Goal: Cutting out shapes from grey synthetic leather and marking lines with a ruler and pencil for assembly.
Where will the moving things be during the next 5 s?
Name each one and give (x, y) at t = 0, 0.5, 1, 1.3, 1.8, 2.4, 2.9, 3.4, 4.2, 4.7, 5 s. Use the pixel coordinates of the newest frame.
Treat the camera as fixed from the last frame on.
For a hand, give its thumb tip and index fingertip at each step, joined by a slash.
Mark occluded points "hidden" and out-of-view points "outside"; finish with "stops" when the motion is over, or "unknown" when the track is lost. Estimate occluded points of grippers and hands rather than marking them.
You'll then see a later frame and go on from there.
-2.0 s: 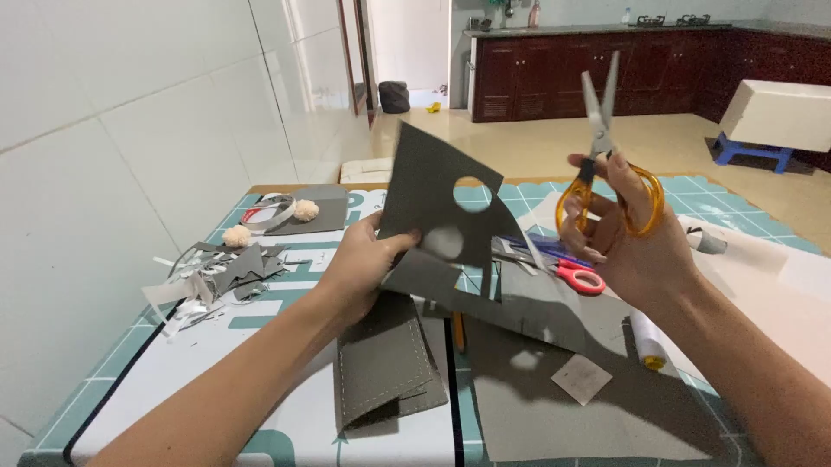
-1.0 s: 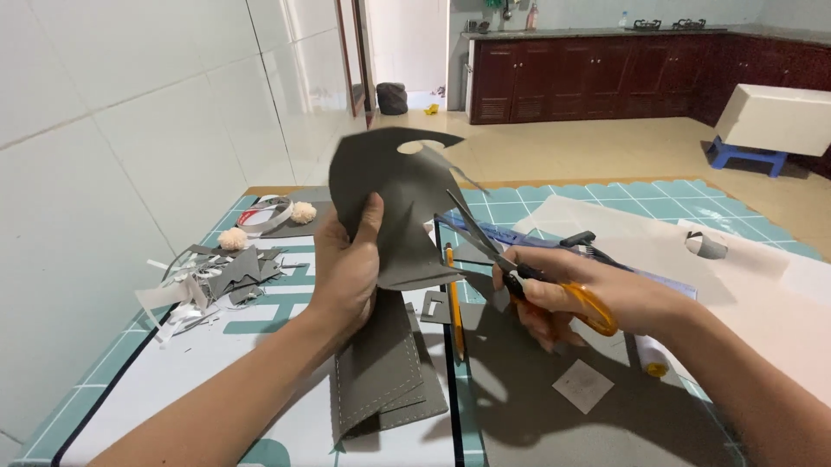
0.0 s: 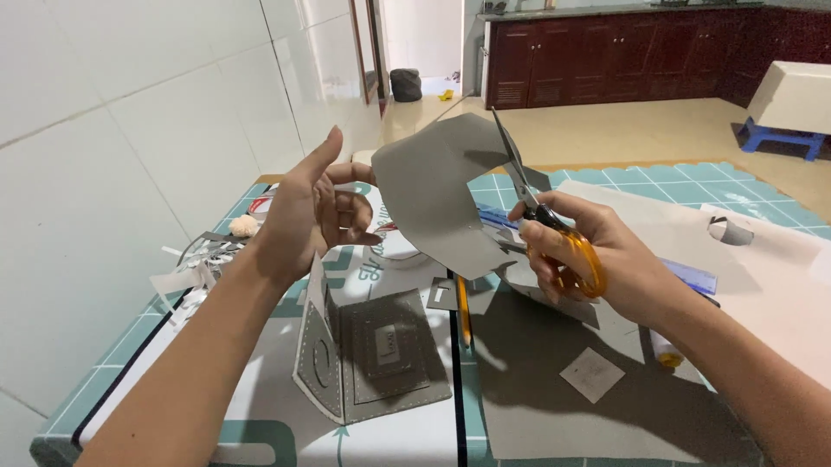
orange-handled scissors: (543, 217) (541, 219) (541, 222) (536, 221) (522, 236) (516, 248) (513, 244) (516, 241) (515, 235) (554, 243) (560, 258)
grey leather sheet with cut-out holes: (435, 195) (433, 197) (439, 202) (439, 201) (406, 196) (412, 219) (401, 209) (413, 215) (422, 219) (421, 201) (421, 216)
left hand: (330, 130)/(390, 180) (351, 137)/(398, 178) (385, 179)/(390, 239) (397, 181)/(401, 213) (421, 177)/(416, 180) (421, 188)/(406, 198) (421, 189)/(401, 182) (434, 196)/(415, 194) (446, 195)/(425, 207) (408, 186)/(414, 196) (411, 197)/(400, 224)
right hand: (529, 229)/(505, 217) (522, 235)/(502, 219) (522, 236)/(503, 222) (520, 241)/(502, 222) (504, 255)/(487, 228) (500, 276)/(487, 236) (500, 274)/(485, 238) (497, 267)/(484, 249) (499, 259)/(492, 254) (562, 262)/(533, 278) (566, 291)/(543, 294)

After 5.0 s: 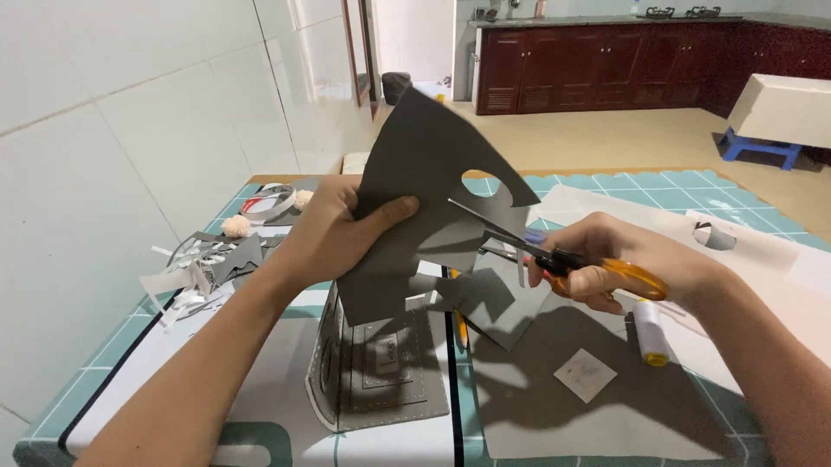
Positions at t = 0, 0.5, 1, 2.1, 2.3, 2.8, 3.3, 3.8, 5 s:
orange-handled scissors: (558, 261) (551, 275) (549, 267) (528, 240) (537, 249) (575, 242) (527, 266) (514, 257) (509, 262)
grey leather sheet with cut-out holes: (422, 218) (439, 220) (434, 209) (493, 151) (503, 142) (493, 222) (465, 247) (489, 207) (481, 240)
left hand: (413, 199)/(401, 226) (419, 214)/(426, 224) (420, 200)/(422, 179) (457, 165)/(461, 171) (449, 152)/(451, 146) (452, 162)/(454, 155) (448, 184)/(449, 182) (437, 173)/(430, 179) (465, 202)/(461, 207)
right hand: (565, 293)/(540, 296) (554, 310)/(527, 305) (535, 304)/(533, 296) (514, 254)/(493, 266) (515, 261)/(510, 308) (588, 249)/(573, 280) (533, 275)/(509, 302) (499, 267)/(501, 293) (486, 286)/(489, 288)

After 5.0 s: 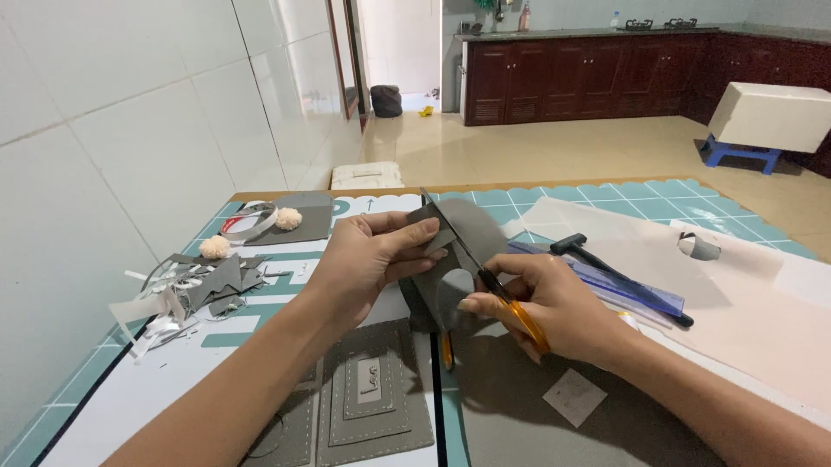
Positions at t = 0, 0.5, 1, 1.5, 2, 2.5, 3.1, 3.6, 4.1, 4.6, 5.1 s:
orange-handled scissors: (491, 282) (514, 256) (503, 270) (630, 190) (627, 256) (391, 287) (423, 248) (335, 263) (337, 288) stops
grey leather sheet with cut-out holes: (461, 259) (456, 293) (444, 293) (497, 259) (529, 293) (470, 297) stops
small grey leather rectangle: (430, 228) (432, 221) (420, 232) (298, 260) (231, 368) (237, 374) (226, 353) (273, 204) (282, 221) stops
left hand: (444, 220)/(440, 225) (439, 223)/(445, 216) (422, 229)/(427, 232) (297, 276)/(303, 252) (229, 367)/(232, 354) (234, 375)/(238, 342) (218, 342)/(246, 328) (277, 205)/(280, 172) (282, 224)/(253, 183) (280, 226)/(252, 185) (275, 224)/(248, 185)
right hand: (468, 307)/(472, 308) (487, 268)/(487, 275) (469, 321)/(473, 261) (588, 224)/(606, 201) (632, 325)/(624, 260) (383, 333)/(415, 282) (399, 288)/(432, 251) (297, 270)/(319, 294) (297, 300)/(319, 310) (296, 304)/(328, 320) (299, 311)/(344, 326)

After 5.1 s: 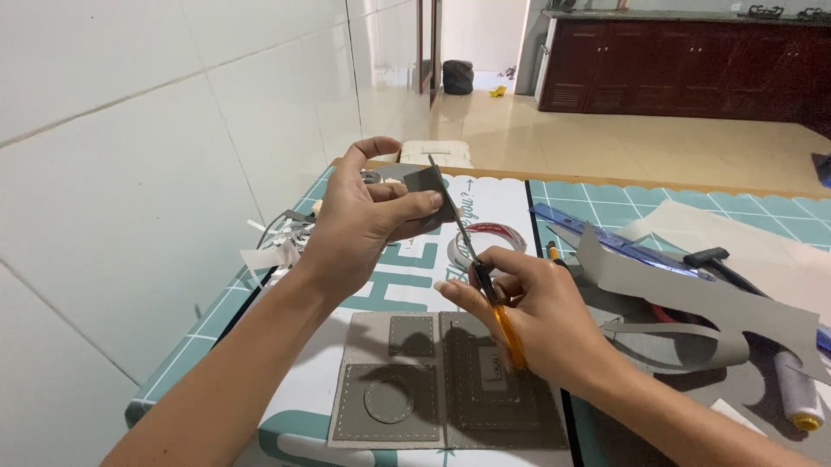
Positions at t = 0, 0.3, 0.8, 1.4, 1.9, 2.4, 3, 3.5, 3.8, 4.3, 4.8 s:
small grey leather rectangle: (430, 193) (428, 192) (417, 192) (427, 203) (422, 201) (417, 212) (423, 200) (428, 201) (428, 201) (429, 202) (429, 208)
left hand: (436, 196)/(401, 151) (435, 198)/(404, 155) (422, 191)/(429, 161) (442, 206)/(411, 167) (436, 206)/(404, 168) (428, 218)/(411, 184) (438, 212)/(428, 161) (451, 215)/(418, 166) (451, 213)/(419, 168) (445, 213)/(415, 169) (445, 217)/(421, 185)
right hand: (442, 287)/(484, 310) (438, 290)/(479, 308) (460, 277)/(458, 287) (445, 289)/(453, 290) (440, 292)/(455, 299) (456, 269)/(464, 295) (449, 285)/(454, 294) (442, 290)/(452, 294) (447, 289)/(459, 294) (448, 295)/(463, 305) (449, 288)/(460, 314)

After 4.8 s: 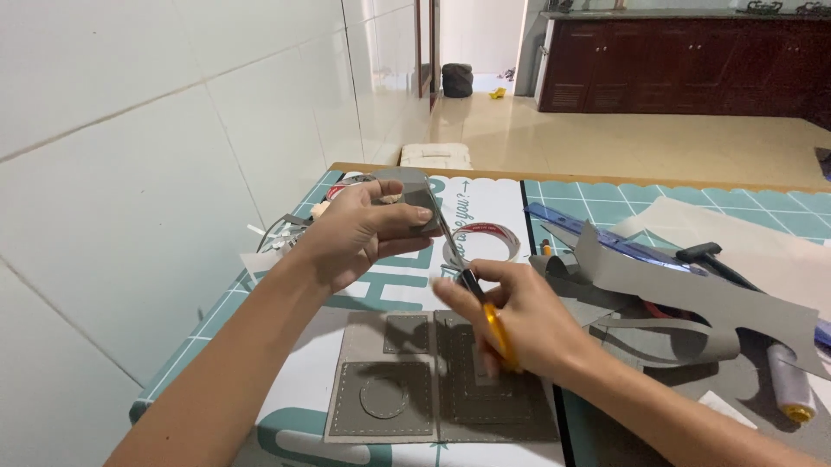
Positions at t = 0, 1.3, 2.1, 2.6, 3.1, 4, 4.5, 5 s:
orange-handled scissors: (470, 282) (482, 265) (477, 270) (474, 273) (501, 247) (494, 252) stops
small grey leather rectangle: (421, 210) (423, 200) (442, 207) (440, 209) (424, 221) (367, 336) stops
left hand: (435, 218)/(413, 188) (425, 193)/(431, 179) (446, 204)/(444, 188) (443, 204)/(437, 189) (432, 221)/(434, 210) (367, 333)/(369, 317) stops
right hand: (439, 287)/(452, 313) (448, 262)/(455, 298) (439, 270)/(449, 298) (435, 274)/(448, 295) (472, 239)/(468, 272) (469, 246)/(465, 276) (469, 243)/(466, 275) (473, 249)/(464, 273)

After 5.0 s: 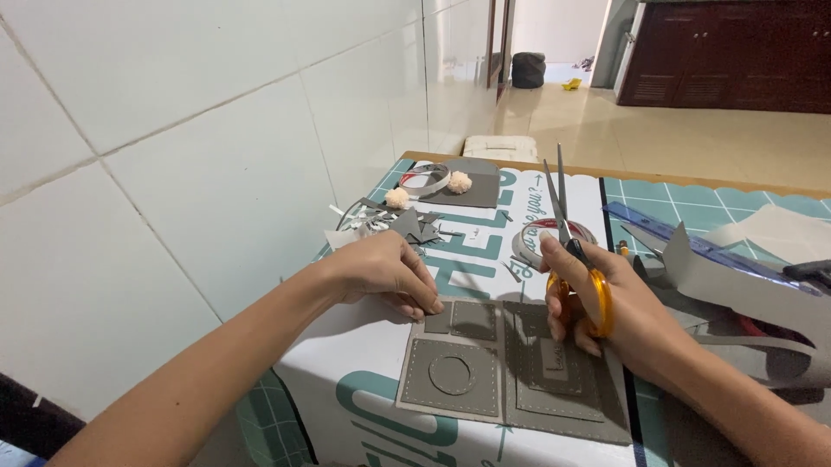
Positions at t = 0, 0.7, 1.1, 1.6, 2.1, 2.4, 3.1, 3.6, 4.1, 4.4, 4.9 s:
orange-handled scissors: (571, 248) (564, 258) (612, 231) (613, 227) (550, 267) (547, 269) (544, 272) (543, 267) (544, 272) (542, 270) (546, 265)
small grey leather rectangle: (439, 317) (464, 274) (535, 254) (541, 255) (498, 192) (498, 195) (495, 196) (494, 197) (503, 209) stops
left hand: (439, 317)/(439, 302) (461, 267)/(465, 254) (519, 257)/(519, 254) (537, 265)/(547, 254) (506, 203)/(509, 202) (499, 207)/(493, 214) (496, 206)/(488, 212) (492, 210)/(491, 212) (501, 218)/(498, 227) (496, 219)/(496, 226) (507, 219)/(506, 223)
right hand: (554, 244)/(540, 267) (535, 268)/(531, 272) (552, 251)/(576, 236) (568, 234)/(560, 236) (521, 274)/(520, 289) (510, 277)/(538, 300) (504, 279)/(549, 307) (511, 270)/(512, 267) (506, 270)/(539, 299) (502, 272)/(551, 302) (513, 261)/(522, 302)

